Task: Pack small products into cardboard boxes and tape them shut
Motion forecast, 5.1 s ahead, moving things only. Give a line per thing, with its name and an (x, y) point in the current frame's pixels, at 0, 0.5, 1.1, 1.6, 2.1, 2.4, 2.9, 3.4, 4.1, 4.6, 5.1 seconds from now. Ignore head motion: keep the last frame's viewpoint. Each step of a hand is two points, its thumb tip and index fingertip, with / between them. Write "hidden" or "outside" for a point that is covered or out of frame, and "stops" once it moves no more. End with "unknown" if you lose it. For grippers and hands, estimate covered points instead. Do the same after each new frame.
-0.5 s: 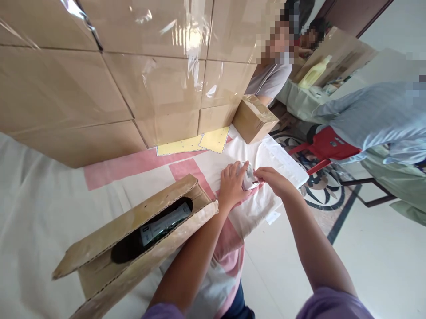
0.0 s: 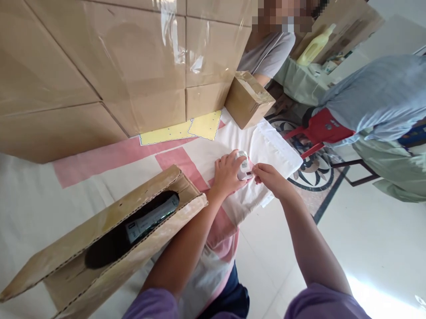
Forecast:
taped brown cardboard box: (113, 248) (113, 248) (113, 248) (113, 248) (122, 255) (116, 251) (102, 269) (123, 259) (133, 265) (127, 274) (128, 270)
strip of clear tape: hidden (253, 181) (258, 190) (227, 258) hidden outside (44, 289) (76, 270) (25, 273) (31, 303) (53, 277)
left hand: (247, 177)/(245, 159) (248, 179)/(244, 157) (246, 173)/(241, 154) (227, 262)/(229, 260) unknown
right hand: (251, 169)/(256, 176) (252, 179)/(256, 185) (260, 192)/(259, 198) (250, 271)/(227, 245) (145, 204)/(141, 180) (152, 205)/(149, 193) (157, 199)/(147, 184) (160, 202)/(148, 184) (183, 208)/(182, 164) (159, 189)/(145, 176) (160, 199)/(154, 181)

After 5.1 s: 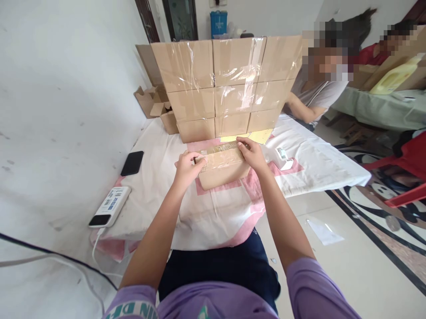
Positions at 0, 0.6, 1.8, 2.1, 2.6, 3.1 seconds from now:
left hand: (205, 159)/(204, 160) (202, 155)/(204, 156) (202, 152)/(204, 153) (202, 152)/(204, 153) (205, 151)/(200, 152) (206, 152)/(200, 153)
right hand: (239, 143)/(236, 140) (242, 145)/(241, 140) (241, 146)/(235, 143) (242, 149)/(236, 145) (242, 147)/(235, 147) (249, 157)/(242, 150)

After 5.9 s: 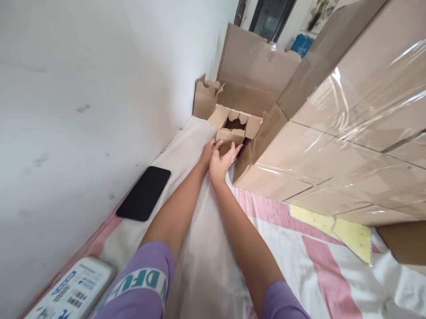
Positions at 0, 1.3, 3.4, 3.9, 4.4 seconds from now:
cardboard box with notched flaps: (231, 133) (221, 128) outside outside outside
purple tissue pack: hidden (252, 135) outside outside outside
left hand: (220, 138)/(220, 138) (207, 138)/(209, 134) (260, 240)/(261, 248) outside/(325, 310) (295, 266)/(293, 270)
right hand: (220, 147)/(234, 140) (231, 124)/(235, 120) outside outside outside

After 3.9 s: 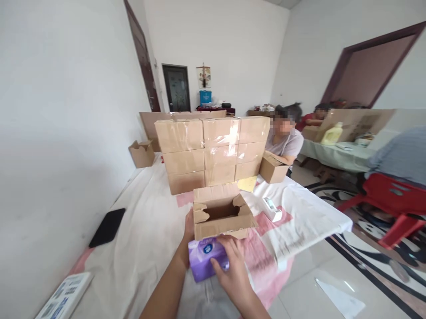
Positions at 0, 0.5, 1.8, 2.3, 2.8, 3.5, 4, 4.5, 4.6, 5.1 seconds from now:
cardboard box with notched flaps: (221, 215) (214, 210) (209, 211) (220, 222) (220, 219) (222, 219) (227, 218) (237, 223) (235, 219) (225, 220)
purple tissue pack: (208, 257) (204, 255) (239, 245) (227, 206) (220, 208) (210, 212) (218, 210) (232, 217) (232, 217) hidden
left hand: (198, 207)/(201, 211) (189, 203)/(195, 208) (177, 205)/(185, 210) (195, 214)/(198, 222) (194, 214)/(200, 217) (198, 218)/(201, 222) (195, 214)/(203, 218) (220, 257)/(220, 221) (222, 262)/(218, 216) (228, 239)/(227, 209)
right hand: (215, 256)/(215, 239) (206, 254)/(219, 228) (244, 256)/(236, 222) (222, 194)/(233, 184) unknown

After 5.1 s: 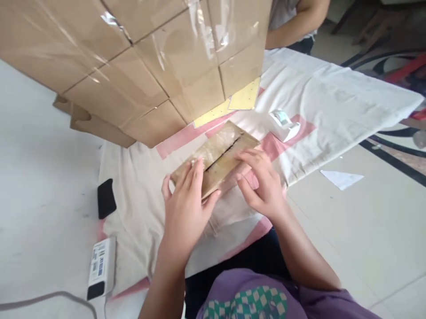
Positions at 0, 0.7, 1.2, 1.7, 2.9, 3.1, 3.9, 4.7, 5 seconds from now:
cardboard box with notched flaps: (216, 164) (210, 172) stops
left hand: (223, 191)/(209, 157) (306, 148)/(292, 115) (297, 131)/(277, 106) (301, 132)/(276, 107) (294, 134)/(277, 109) (294, 133)/(277, 109) (296, 133)/(276, 109) (302, 130)/(276, 108) (301, 132)/(277, 107)
right hand: (244, 171)/(237, 147) (286, 120)/(288, 123) (303, 128)/(308, 132) (307, 128)/(307, 136) (297, 132)/(308, 140) (303, 132)/(313, 142) (312, 125)/(309, 138) (313, 124)/(306, 138) (313, 123)/(311, 137)

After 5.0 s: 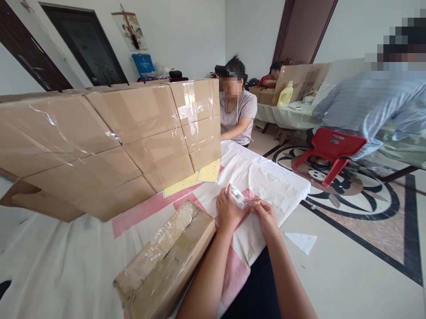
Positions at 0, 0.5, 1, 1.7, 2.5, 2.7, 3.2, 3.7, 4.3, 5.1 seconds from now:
white tape dispenser: (238, 197) (237, 196) (237, 197) (238, 198) (238, 196) (238, 195) (237, 196) (237, 196) (238, 197) (239, 206)
left hand: (249, 205)/(229, 185) (248, 204)/(229, 185) (247, 205)/(229, 185) (246, 205)/(246, 202) (246, 205)/(248, 203) (245, 205)/(247, 203) (245, 205)/(247, 204) (245, 205)/(247, 204) (245, 204)/(233, 188) (233, 200)/(234, 197)
right hand: (252, 202)/(255, 212) (252, 201)/(256, 211) (252, 204)/(256, 214) (252, 205)/(254, 215) (252, 204)/(255, 216) (251, 204)/(255, 216) (252, 205)/(255, 215) (252, 204)/(254, 214) (251, 205)/(256, 213) (256, 218)/(257, 227)

